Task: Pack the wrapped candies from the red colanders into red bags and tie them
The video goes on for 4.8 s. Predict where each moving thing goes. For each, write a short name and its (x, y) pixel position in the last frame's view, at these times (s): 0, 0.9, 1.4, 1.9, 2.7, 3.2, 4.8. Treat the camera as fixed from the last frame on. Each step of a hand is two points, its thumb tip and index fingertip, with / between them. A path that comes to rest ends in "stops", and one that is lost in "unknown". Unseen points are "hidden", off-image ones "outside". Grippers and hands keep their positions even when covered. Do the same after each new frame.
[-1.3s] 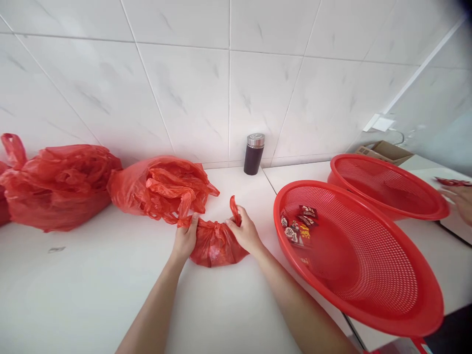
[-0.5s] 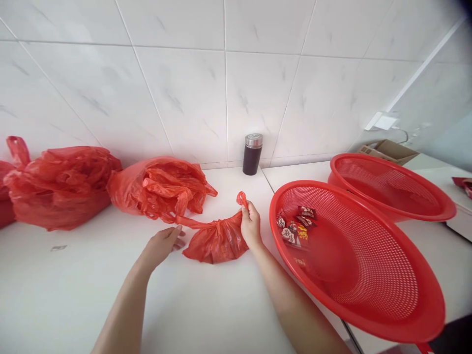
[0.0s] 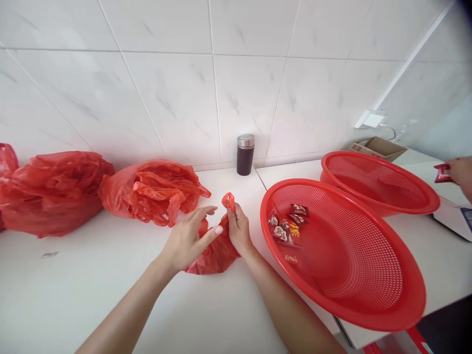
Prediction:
small red plastic candy bag: (216, 254) outside hidden hidden (84, 300) (123, 284) hidden
left hand: (219, 227)/(216, 211) (1, 262)/(16, 256) unknown
right hand: (230, 209)/(223, 205) (216, 220)/(215, 216) (214, 223)/(214, 223) (214, 224)/(214, 224) (127, 258)/(136, 268) (180, 216)/(177, 222) (180, 223)/(173, 218)

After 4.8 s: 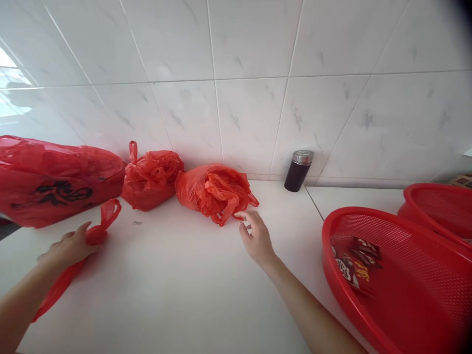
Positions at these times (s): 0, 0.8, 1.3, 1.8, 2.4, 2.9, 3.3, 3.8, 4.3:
small red plastic candy bag: hidden (239, 184) (269, 212) (251, 246) (261, 251) (263, 264) (279, 258) (256, 270) (260, 303)
right hand: (241, 224)/(234, 217) (249, 197)/(250, 187) (279, 229)/(281, 208) (278, 248)/(276, 248) (298, 247)/(301, 253) (295, 238)/(293, 235) (258, 289)/(257, 254) (313, 324)/(307, 280) (297, 345)/(280, 298)

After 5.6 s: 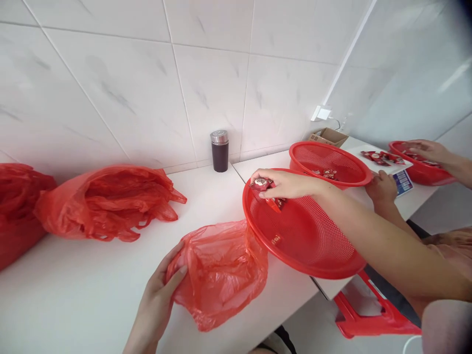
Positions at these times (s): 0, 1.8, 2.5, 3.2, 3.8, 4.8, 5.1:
small red plastic candy bag: (220, 272) (211, 278) (208, 281) (163, 282) (178, 249) (164, 283) (144, 279)
handful of wrapped candies: (267, 190) (212, 265) (212, 265) (192, 271) hidden hidden hidden
handful of wrapped candies: hidden hidden (242, 213) (208, 269) hidden hidden hidden
left hand: (186, 261)/(182, 243) (168, 267)/(164, 276) (157, 273)/(158, 271) (72, 293)/(78, 264) (43, 260)/(50, 271) (174, 214)/(144, 239) (146, 209)/(128, 242)

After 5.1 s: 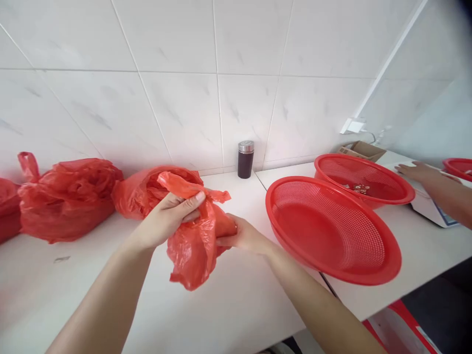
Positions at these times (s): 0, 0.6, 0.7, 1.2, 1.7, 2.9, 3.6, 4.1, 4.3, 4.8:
small red plastic candy bag: (198, 241) (203, 225) (203, 220) (199, 240) (212, 239) (211, 248) (213, 254) (213, 256) (215, 255) (215, 259)

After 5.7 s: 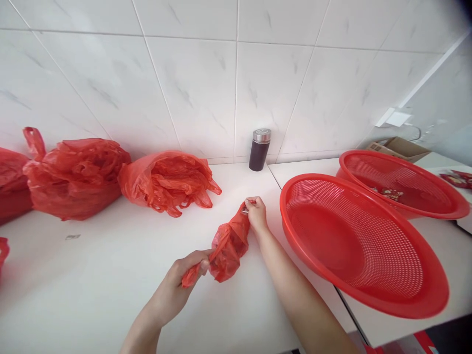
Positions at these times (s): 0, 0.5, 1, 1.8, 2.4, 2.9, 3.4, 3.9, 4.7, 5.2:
small red plastic candy bag: (229, 247) (221, 241) (233, 240) (222, 254) (219, 248) (229, 241) (223, 259) (69, 304) outside outside
left hand: (206, 261)/(207, 276) (178, 237)/(179, 239) (228, 228)/(231, 221) (215, 226)/(219, 231) (223, 215)/(220, 230) (228, 225)/(227, 221) (226, 243)/(223, 245) (68, 281)/(49, 284) outside outside
right hand: (246, 201)/(248, 202) (252, 199)/(251, 199) (243, 207)/(246, 190) (231, 233)/(223, 230) (223, 241)/(223, 220) (232, 234)/(227, 232) (225, 244)/(223, 250) (203, 265)/(206, 266) (203, 261)/(207, 268) (202, 260)/(208, 268)

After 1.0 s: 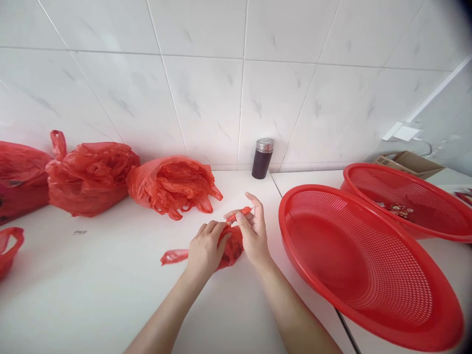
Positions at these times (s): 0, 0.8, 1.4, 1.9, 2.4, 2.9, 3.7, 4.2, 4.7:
small red plastic candy bag: (7, 258) (7, 258) (7, 258) (7, 258) (7, 258) (7, 258) (7, 258) outside outside
small red plastic candy bag: (229, 246) (219, 260) (216, 254) (226, 247) (219, 265) (71, 296) outside outside outside
left hand: (225, 234)/(229, 227) (213, 231)/(216, 236) (221, 221)/(217, 235) (225, 230)/(225, 226) (222, 248)/(219, 250) (72, 273)/(55, 274) outside outside outside
right hand: (240, 214)/(244, 197) (229, 239)/(221, 235) (220, 246)/(222, 226) (230, 240)/(225, 237) (221, 250)/(219, 256) (199, 269)/(202, 271) (199, 265)/(203, 273) stops

